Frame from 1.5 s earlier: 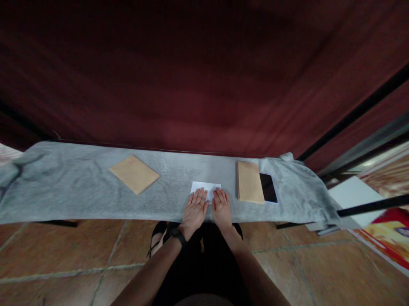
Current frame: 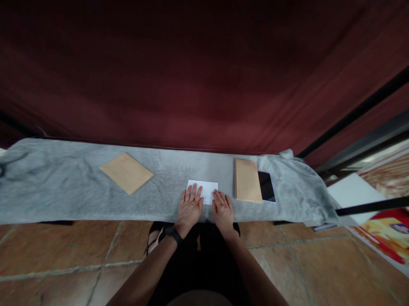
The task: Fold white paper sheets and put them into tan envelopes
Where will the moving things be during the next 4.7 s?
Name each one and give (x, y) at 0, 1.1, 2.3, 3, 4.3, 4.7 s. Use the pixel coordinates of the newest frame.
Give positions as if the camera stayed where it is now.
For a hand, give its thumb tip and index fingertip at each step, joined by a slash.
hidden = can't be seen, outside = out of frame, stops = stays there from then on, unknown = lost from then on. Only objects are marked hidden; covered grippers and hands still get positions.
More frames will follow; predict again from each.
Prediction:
left hand: (201, 199)/(201, 188) (200, 200)/(196, 187) (210, 211)/(207, 196) (203, 204)/(204, 191) (209, 208)/(211, 196) (215, 197)/(219, 187)
right hand: (215, 202)/(213, 193) (216, 198)/(213, 188) (215, 198)/(213, 188) (215, 197)/(214, 187) (214, 212)/(212, 200) (213, 212)/(211, 201)

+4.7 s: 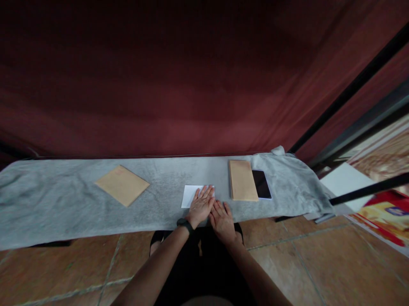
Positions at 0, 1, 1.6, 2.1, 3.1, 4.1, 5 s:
left hand: (212, 200)/(215, 190) (187, 202)/(188, 198) (193, 196)/(190, 196) (197, 202)/(192, 191) (201, 205)/(196, 192) (192, 216)/(193, 202) (197, 221)/(197, 206)
right hand: (211, 215)/(209, 205) (206, 213)/(207, 202) (204, 210)/(202, 195) (207, 195)/(204, 198) (205, 207)/(205, 194) (204, 206)/(207, 193) (202, 214)/(199, 203)

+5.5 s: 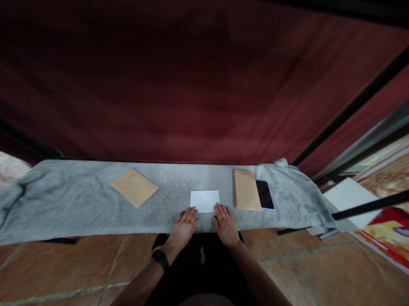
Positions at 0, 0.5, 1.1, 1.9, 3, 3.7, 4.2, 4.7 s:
single tan envelope: (134, 188) (134, 188) (134, 188) (134, 188) (132, 187) (165, 218) (180, 249) (181, 255)
left hand: (194, 222)/(198, 212) (193, 213)/(200, 210) (195, 204)/(193, 198) (207, 210)/(204, 198) (143, 207)/(146, 203) (182, 242)/(188, 229) (189, 267)/(199, 229) (194, 262)/(201, 235)
right hand: (215, 218)/(214, 207) (215, 212)/(213, 207) (220, 195)/(219, 196) (210, 212)/(212, 200) (218, 212)/(221, 200) (185, 225)/(186, 220) (205, 247)/(200, 239) (216, 244)/(211, 243)

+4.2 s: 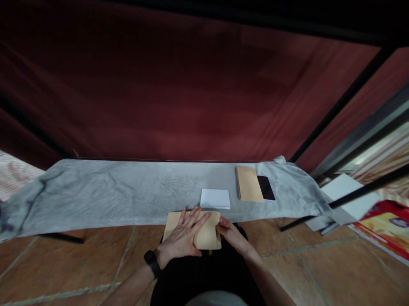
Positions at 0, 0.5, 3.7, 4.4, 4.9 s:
single tan envelope: (192, 230) (193, 238) (190, 240) (174, 210) (175, 209)
left hand: (199, 252)/(207, 216) (203, 249)/(209, 223) (187, 258)/(197, 230) (174, 224)/(176, 198) (174, 223)/(176, 197)
right hand: (215, 230)/(209, 224) (223, 231)/(219, 229) unknown

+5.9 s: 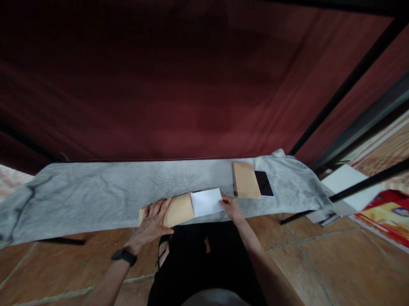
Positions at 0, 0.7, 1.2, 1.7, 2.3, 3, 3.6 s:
single tan envelope: (168, 212) (185, 209) (185, 209) (192, 203) (196, 193) (197, 187) (197, 189)
left hand: (169, 227)/(170, 199) (186, 227)/(187, 196) (186, 226)/(188, 197) (188, 215)/(181, 194) (200, 206)/(196, 206) (194, 196)/(191, 187) (207, 184)/(207, 175)

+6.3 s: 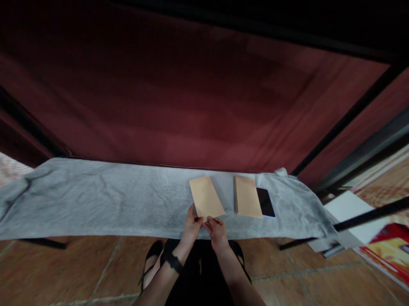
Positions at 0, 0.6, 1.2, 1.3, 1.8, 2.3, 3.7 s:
left hand: (204, 218)/(196, 205) (194, 219)/(196, 206) (211, 192)/(210, 184) (211, 194)/(211, 185) (212, 206)/(214, 195) (211, 233)/(216, 218) (214, 237)/(214, 223)
right hand: (207, 216)/(208, 221) (211, 228)/(209, 216) (211, 228)/(208, 216) (211, 227)/(208, 216) (214, 227)/(208, 217) (215, 221)/(210, 212) (209, 213)/(208, 202)

